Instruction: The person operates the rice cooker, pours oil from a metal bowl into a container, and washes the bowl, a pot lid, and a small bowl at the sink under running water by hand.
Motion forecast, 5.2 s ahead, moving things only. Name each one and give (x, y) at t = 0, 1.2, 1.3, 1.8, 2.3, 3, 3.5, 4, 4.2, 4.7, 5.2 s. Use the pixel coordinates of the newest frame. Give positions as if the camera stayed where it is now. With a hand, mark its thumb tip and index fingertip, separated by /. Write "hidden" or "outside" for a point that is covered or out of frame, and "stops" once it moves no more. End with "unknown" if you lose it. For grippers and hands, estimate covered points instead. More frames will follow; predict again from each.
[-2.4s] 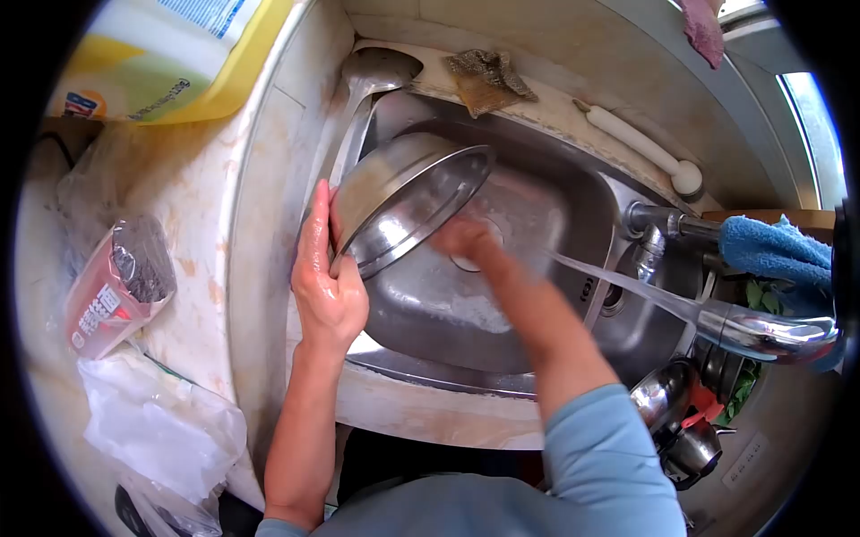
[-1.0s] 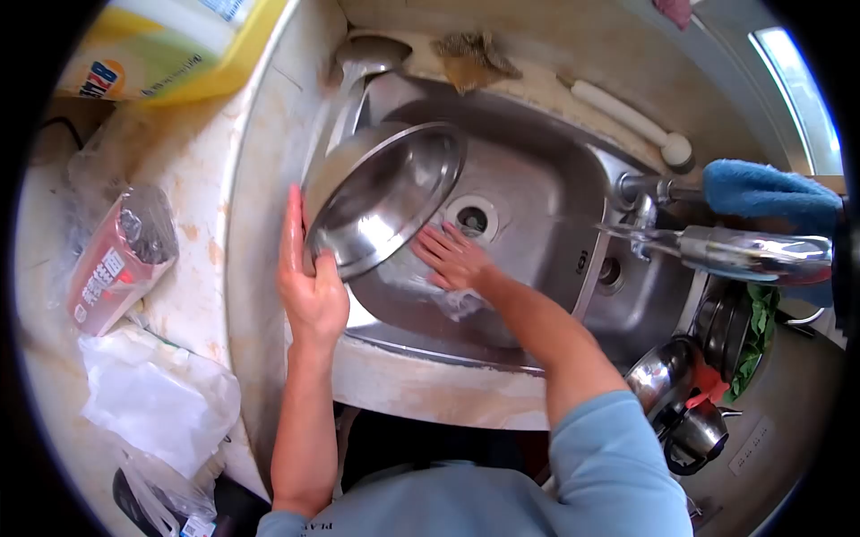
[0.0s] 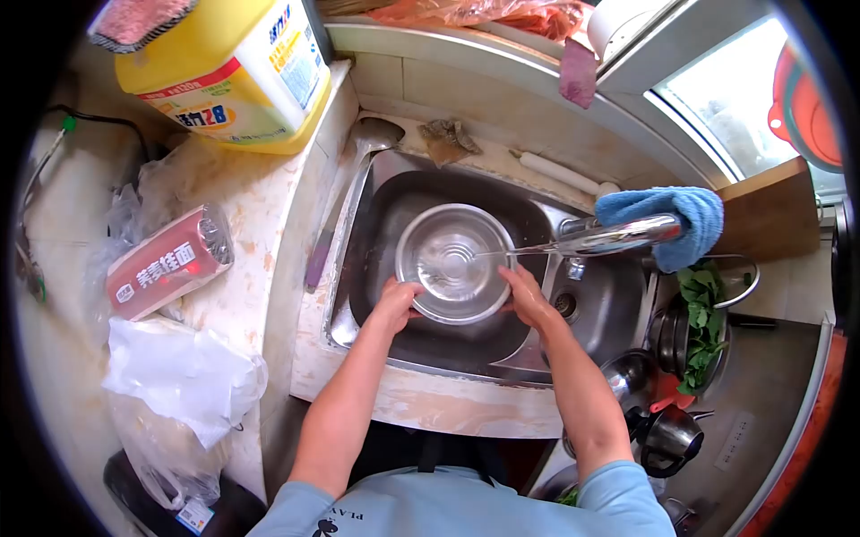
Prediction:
stainless steel bowl: (456, 263) (502, 253) (499, 279) (474, 307) (467, 266) (397, 247) (433, 270) (455, 279) (454, 277) (451, 277) (462, 310)
left hand: (423, 287)/(420, 277) (520, 336)/(532, 303) (472, 320)/(482, 286) (539, 301)/(541, 270) (430, 300)/(423, 272) (375, 307)/(342, 266) (421, 316)/(411, 294) (441, 327)/(428, 300) (438, 328)/(428, 299) (437, 331)/(440, 318) (431, 361)/(439, 348)
right hand: (504, 267)/(496, 268) (543, 277)/(552, 260) (535, 299)/(543, 281) (517, 331)/(512, 316) (492, 302)/(495, 284) (529, 236)/(487, 222) (443, 246)/(447, 264) unknown

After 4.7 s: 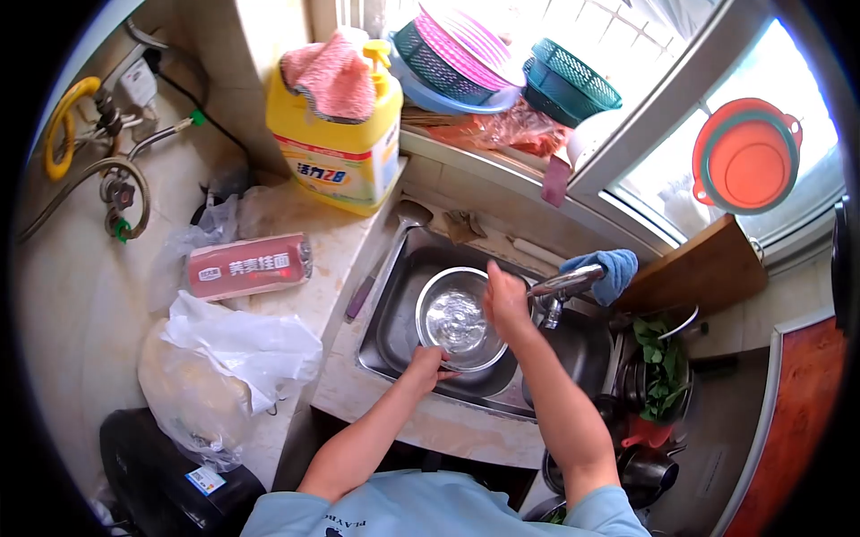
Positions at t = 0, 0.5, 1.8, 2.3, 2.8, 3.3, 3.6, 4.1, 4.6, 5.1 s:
stainless steel bowl: (460, 318) (465, 344) (428, 319) (429, 341) (439, 324) (462, 333) (465, 354) (462, 341) (448, 380) (457, 353)
left hand: (447, 355)/(449, 348) (440, 377)/(445, 372) (421, 362)/(424, 355) (412, 376)/(417, 368) (408, 338)/(400, 318) (491, 367)/(496, 353) (444, 358)/(455, 336) (442, 385)/(450, 372) (483, 377)/(502, 357) (473, 359)/(474, 333)
right hand: (493, 262)/(495, 292) (426, 352)/(427, 343) (426, 325)/(436, 317) (450, 355)/(449, 350) (467, 350)/(468, 334) (494, 347)/(485, 345) (487, 373)/(485, 368) (488, 366)/(484, 357) (484, 396)/(477, 387) (488, 363)/(480, 360)

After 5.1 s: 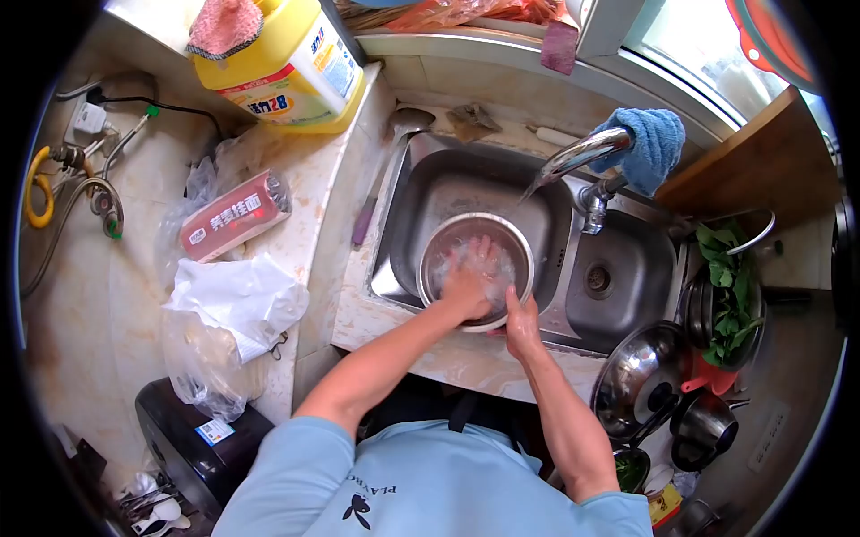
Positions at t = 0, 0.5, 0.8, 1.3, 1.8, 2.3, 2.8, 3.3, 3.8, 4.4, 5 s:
stainless steel bowl: (476, 271) (491, 235) (511, 233) (514, 231) (509, 217) (490, 266) (495, 213) (482, 212) (473, 201) (506, 205) (502, 201)
left hand: (498, 278)/(497, 246) (517, 244)/(517, 215) (496, 278)/(509, 255) (494, 285)/(505, 267) (517, 284)/(526, 262) (533, 281)/(558, 249) (473, 256)/(472, 254) (468, 257)/(472, 244) (450, 256)/(454, 244) (496, 270)/(512, 225) (450, 191)/(469, 201)
right hand: (511, 283)/(506, 279) (527, 252)/(521, 249) (547, 243)/(543, 243) (549, 249)/(545, 246) (548, 233)/(539, 230) (532, 285)/(528, 272) (505, 253)/(510, 240) (477, 234)/(499, 218) (471, 257)/(470, 236) (544, 203)/(518, 196) (552, 186)/(530, 187)

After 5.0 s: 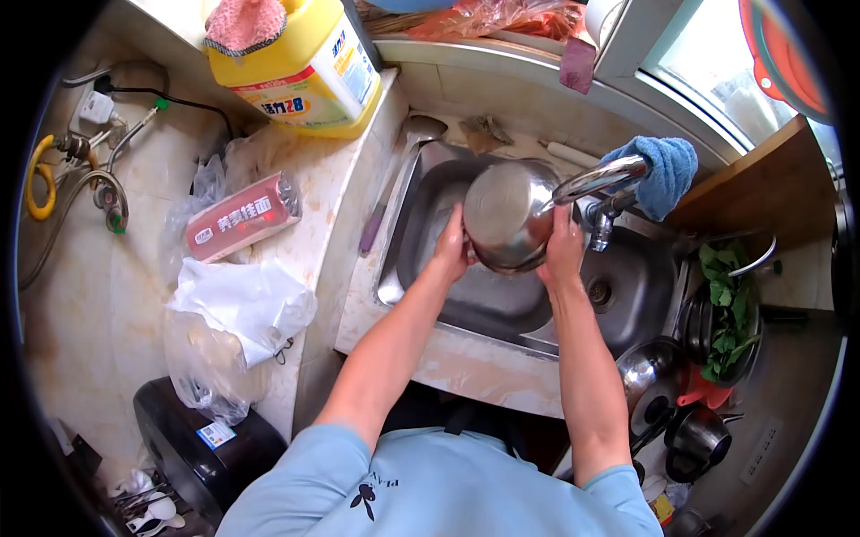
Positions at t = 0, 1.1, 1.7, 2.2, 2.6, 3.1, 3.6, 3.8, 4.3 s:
stainless steel bowl: (513, 215) (506, 241) (500, 213) (492, 232) (536, 219) (538, 239) (527, 253) (525, 227) (479, 224)
left hand: (462, 203)/(479, 213) (490, 190)/(514, 213) (519, 233)/(512, 240) (532, 236)/(520, 195) (508, 230)/(516, 195) (523, 259)/(536, 222) (530, 199)/(503, 202) (485, 245)/(487, 259) (452, 263)/(447, 240)
right hand: (563, 203)/(541, 203) (508, 198)/(509, 182) (532, 201)/(533, 203) (532, 250)/(523, 245) (565, 238)/(583, 216) (565, 271)/(571, 239) (561, 280)/(558, 262) (542, 267)/(546, 251) (514, 196)/(530, 185)

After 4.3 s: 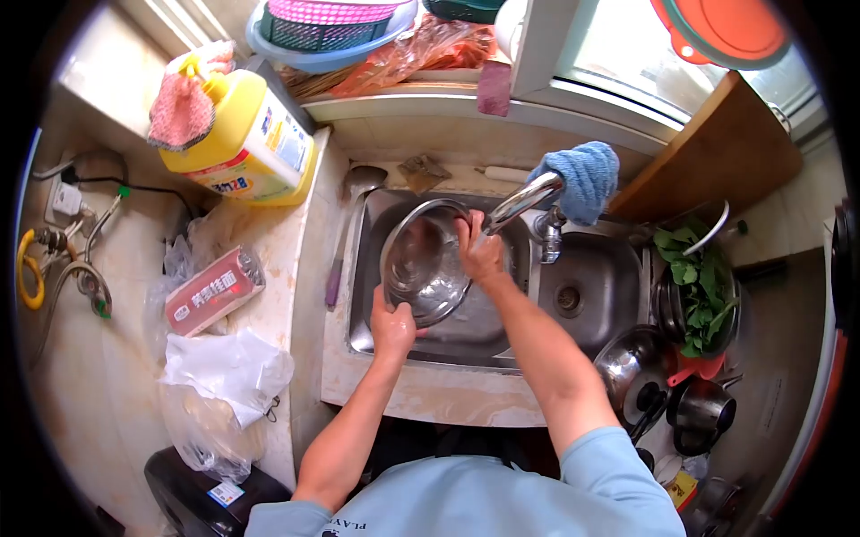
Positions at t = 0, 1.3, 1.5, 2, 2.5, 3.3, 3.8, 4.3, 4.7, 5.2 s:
stainless steel bowl: (427, 263) (489, 267) (478, 263) (448, 309) (447, 370) outside outside outside stops
steel pot lid with black handle: (637, 383) (637, 383) (637, 383) (637, 383) (637, 383) (637, 383) (628, 387) (573, 364) (466, 358) (445, 322)
left hand: (407, 305)/(399, 284) (491, 278)/(485, 240) (496, 306)/(504, 293) (448, 240)/(432, 254) (363, 263)/(380, 270) (639, 415)/(630, 411) (642, 411)/(638, 407) (561, 394)/(558, 392) (482, 406)/(487, 399) (432, 354)/(453, 354)
right hand: (457, 229)/(471, 215) (481, 292)/(510, 272) (498, 274)/(520, 257) (457, 325)/(447, 332) (455, 391)/(443, 400) outside outside (573, 530)/(558, 531) (570, 445)/(549, 434) (507, 383)/(500, 377)

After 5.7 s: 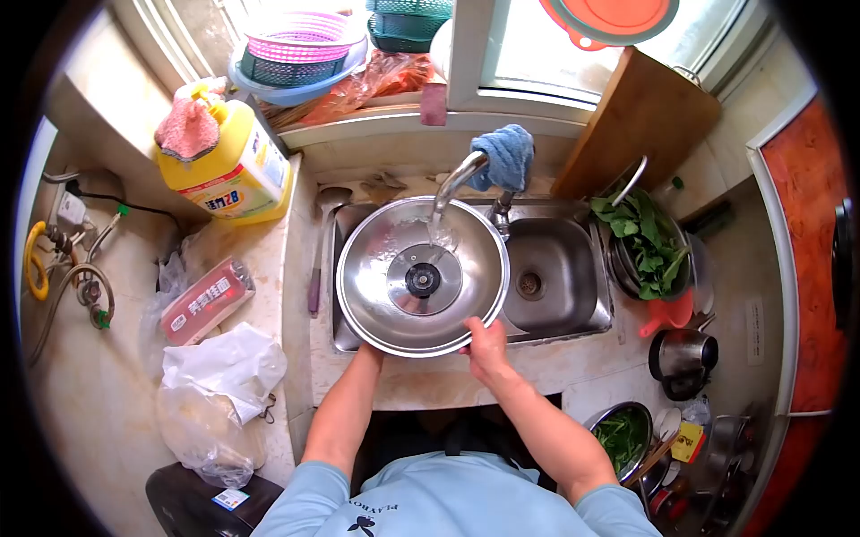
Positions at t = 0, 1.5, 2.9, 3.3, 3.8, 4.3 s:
steel pot lid with black handle: (422, 277) (413, 274) (427, 340) (408, 333) (371, 323) (345, 277)
pink plastic basket: (297, 38) (297, 38) (297, 38) (297, 38) (296, 34) outside
left hand: (418, 300)/(418, 283) (392, 299)/(388, 297) (393, 333)/(388, 326) (362, 369)/(354, 357) (307, 398)/(303, 378) (285, 361)/(282, 346)
right hand: (467, 318)/(465, 315) (465, 330)/(462, 330) (556, 359)/(546, 357) (494, 217)/(497, 230) (280, 35)/(288, 31) outside

